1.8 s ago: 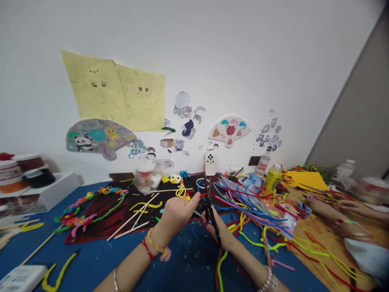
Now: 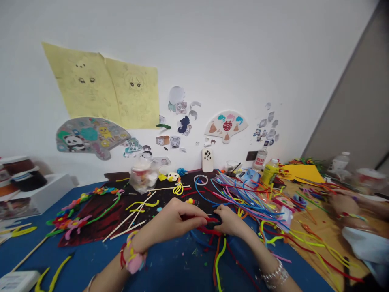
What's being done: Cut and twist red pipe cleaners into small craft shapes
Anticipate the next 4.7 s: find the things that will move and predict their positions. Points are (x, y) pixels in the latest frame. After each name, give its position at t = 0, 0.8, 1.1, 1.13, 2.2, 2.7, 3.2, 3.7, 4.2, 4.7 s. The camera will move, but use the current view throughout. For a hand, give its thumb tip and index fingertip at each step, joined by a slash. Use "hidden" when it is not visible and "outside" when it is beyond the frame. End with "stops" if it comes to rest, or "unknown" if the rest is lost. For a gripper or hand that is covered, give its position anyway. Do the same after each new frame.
black-handled scissors: (210, 220) (201, 212) stops
red pipe cleaner: (208, 221) (212, 220) (212, 221) (212, 221) (212, 225) (212, 227) (212, 223) (209, 224) (208, 216) (190, 258)
left hand: (205, 220)/(211, 221) (206, 221)/(214, 220) (206, 222)/(215, 220) (206, 222)/(215, 220) (207, 225)/(214, 224) (207, 226)/(212, 227) (207, 225)/(209, 228) (206, 222)/(208, 226) (207, 218)/(206, 217) (208, 221)/(204, 229)
right hand: (215, 229)/(212, 216) (220, 222)/(225, 219) (221, 222)/(226, 219) (221, 222)/(226, 219) (219, 224)/(222, 214) (218, 223)/(226, 215) (221, 222)/(226, 217) (218, 226)/(225, 222) (218, 214)/(226, 216) (215, 219)/(227, 223)

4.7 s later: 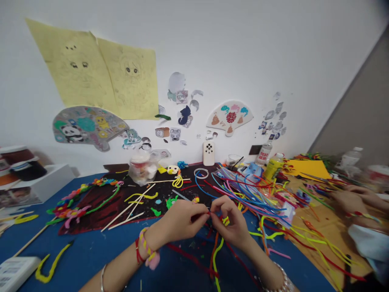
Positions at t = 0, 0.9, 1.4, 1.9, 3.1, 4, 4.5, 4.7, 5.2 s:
black-handled scissors: (199, 208) (199, 208) (199, 208) (204, 212) (205, 200) (201, 204) (199, 206) (202, 202) (200, 195)
red pipe cleaner: (185, 254) (184, 251) (189, 251) (200, 195) (180, 215) (178, 224) stops
left hand: (206, 216)/(201, 224) (204, 217)/(200, 227) (204, 215)/(205, 214) (196, 198)/(201, 194) (184, 181)/(187, 180) (192, 187)/(190, 192) (192, 189)/(190, 194) (192, 188)/(190, 194) (191, 185)/(190, 190)
right hand: (213, 215)/(225, 219) (214, 215)/(221, 225) (215, 209)/(226, 213) (213, 220)/(211, 208) (203, 217)/(201, 211) unknown

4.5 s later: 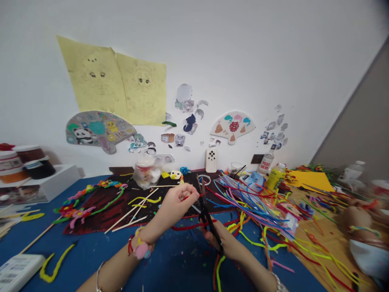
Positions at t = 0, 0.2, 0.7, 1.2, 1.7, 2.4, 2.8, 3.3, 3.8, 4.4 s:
black-handled scissors: (205, 211) (208, 207) (204, 201) (205, 218) stops
red pipe cleaner: (184, 228) (183, 226) (182, 226) (180, 226) (180, 218) (181, 215) (182, 213) (181, 210) (180, 209) (184, 209)
left hand: (199, 193)/(196, 199) (198, 193)/(196, 199) (198, 190)/(196, 195) (193, 186)/(193, 193) (191, 185)/(192, 184) (188, 182)/(188, 183) (187, 183)/(191, 182) (187, 183)/(188, 183) (184, 179)/(185, 181) (174, 170)/(182, 169)
right hand: (205, 234)/(199, 228) (205, 229)/(207, 236) (208, 215)/(210, 209) (204, 220)/(195, 206) (191, 191)/(187, 206) (190, 191)/(187, 207) (191, 191)/(186, 207) (190, 193)/(185, 200) (189, 194)/(184, 200) (193, 186)/(187, 181)

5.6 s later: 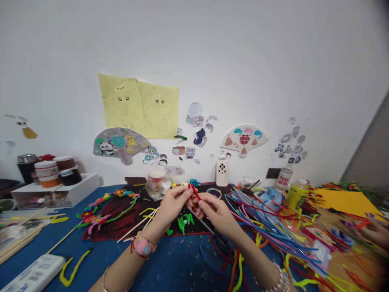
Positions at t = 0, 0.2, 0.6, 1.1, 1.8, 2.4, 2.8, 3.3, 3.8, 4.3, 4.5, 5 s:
red pipe cleaner: (194, 195) (196, 195) (198, 202) (198, 202) (195, 202) (187, 195) (186, 197) (184, 195) (182, 193) (185, 191) (185, 196) (182, 202)
left hand: (194, 190)/(197, 195) (197, 193)/(200, 189) (195, 191)/(200, 189) (195, 193)/(200, 190) (191, 188)/(194, 189) (173, 178)/(176, 175) (170, 178)/(173, 175) (169, 177)/(172, 174) (169, 176)/(170, 175) (175, 178)/(176, 180) (176, 178)/(174, 182) (178, 181)/(176, 188)
right hand: (199, 202)/(194, 203) (199, 200)/(197, 208) (199, 202)/(197, 213) (198, 204)/(197, 215) (199, 203)/(196, 212) (201, 203)/(195, 216) (199, 210)/(198, 216) (198, 210)/(201, 213) (196, 209)/(198, 206) (197, 207)/(195, 214) (197, 211)/(198, 220) (190, 220)/(196, 230)

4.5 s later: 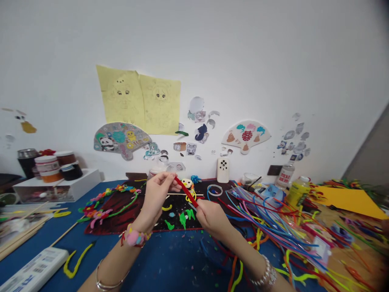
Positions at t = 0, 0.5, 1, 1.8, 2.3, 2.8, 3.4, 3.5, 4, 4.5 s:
left hand: (178, 173)/(176, 178) (180, 177)/(178, 183) (177, 174)/(173, 181) (174, 173)/(172, 178) (172, 175)/(171, 180) (175, 176)/(174, 182) (176, 175)/(176, 182) (174, 175)/(174, 182) (169, 172)/(168, 179) (166, 173)/(166, 178)
right hand: (199, 207)/(200, 216) (192, 216)/(198, 226) (196, 206)/(202, 225) (202, 194)/(200, 199) (202, 193)/(202, 194) (203, 194)/(204, 193) (193, 210)/(195, 212) (193, 209)/(195, 212) (197, 200)/(197, 206) (199, 197)/(200, 198)

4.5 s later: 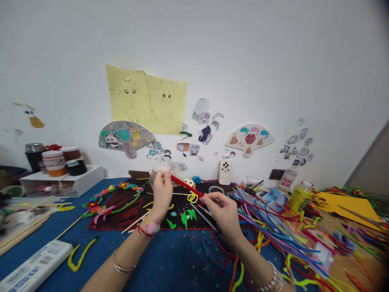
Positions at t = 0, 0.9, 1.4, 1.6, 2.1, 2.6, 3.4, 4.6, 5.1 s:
black-handled scissors: (216, 228) (216, 228) (216, 228) (216, 228) (216, 228) (216, 228) (216, 225) (208, 219) (212, 214)
red pipe cleaner: (187, 187) (206, 193) (210, 202) (208, 204) (212, 200) (214, 204) (198, 191) (193, 186) (205, 201)
left hand: (171, 172)/(171, 177) (189, 199)/(186, 203) (199, 219)/(196, 227) (196, 223)/(196, 224) (213, 215)/(216, 219) (213, 203)/(214, 211) (199, 195)/(204, 199) (197, 190)/(199, 191) (202, 203)/(203, 208)
right hand: (204, 197)/(204, 199) (227, 186)/(226, 185) (225, 187)/(223, 186) (226, 188)/(224, 188) (225, 190)/(223, 190) (217, 198)/(214, 199) (226, 240)/(228, 224) (222, 239)/(206, 245) (226, 236)/(205, 239)

